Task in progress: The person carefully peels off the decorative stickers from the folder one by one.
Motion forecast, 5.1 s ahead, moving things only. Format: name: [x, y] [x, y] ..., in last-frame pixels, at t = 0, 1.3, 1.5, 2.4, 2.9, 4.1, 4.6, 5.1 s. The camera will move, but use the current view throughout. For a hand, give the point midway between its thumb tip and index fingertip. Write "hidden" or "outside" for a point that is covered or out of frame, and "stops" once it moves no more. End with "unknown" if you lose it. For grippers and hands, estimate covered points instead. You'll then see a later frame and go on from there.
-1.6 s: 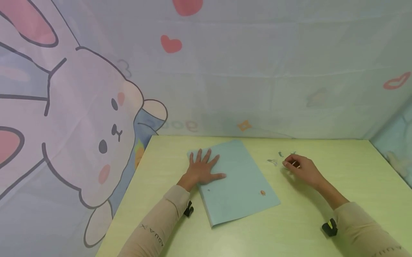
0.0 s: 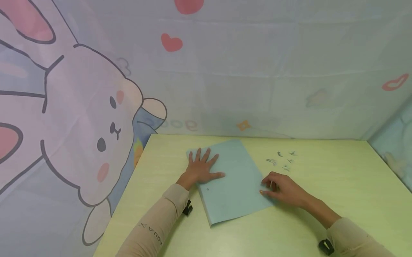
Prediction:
small orange sticker: [262, 191] [261, 193] [259, 191] [263, 190] [263, 189] [278, 167] [278, 169] [277, 170]
right hand: [257, 186] [257, 190] [257, 189] [258, 187] [259, 185] [273, 165] stops

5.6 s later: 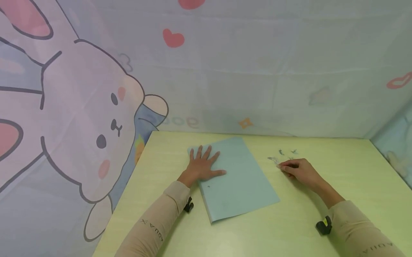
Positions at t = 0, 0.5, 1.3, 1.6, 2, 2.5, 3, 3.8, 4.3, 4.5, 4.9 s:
light blue folder: [234, 178] [234, 178] [234, 178] [234, 178] [234, 178] [232, 178] [233, 178] [229, 173] [222, 161] [222, 155] [227, 146]
right hand: [274, 165] [275, 167] [277, 166] [271, 164] [260, 164] [242, 188] [237, 201] [230, 200] [228, 191] [227, 186] [231, 168]

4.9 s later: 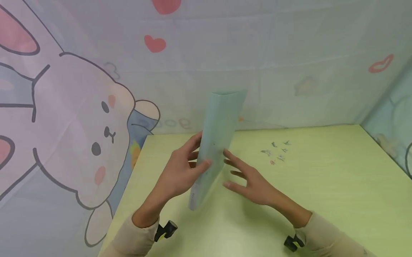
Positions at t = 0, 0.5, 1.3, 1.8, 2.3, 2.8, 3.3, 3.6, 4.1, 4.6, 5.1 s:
light blue folder: [216, 143] [224, 152] [211, 163] [207, 172] stops
red flower sticker: hidden hidden [230, 155] [230, 155] [230, 155] [230, 155] [230, 155] [230, 155] [230, 155] [221, 155] [225, 154]
left hand: [209, 144] [222, 154] [219, 175] [217, 188] [216, 191] [219, 185] [228, 156] [233, 160] [234, 164] unknown
right hand: [222, 164] [228, 159] [248, 161] [242, 182] [239, 185] [240, 185] [237, 159] [237, 163] stops

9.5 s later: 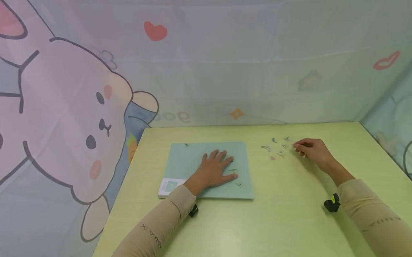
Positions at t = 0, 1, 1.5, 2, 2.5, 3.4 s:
right hand: [287, 144] [291, 146] [269, 153] [247, 163] [238, 165] [228, 157]

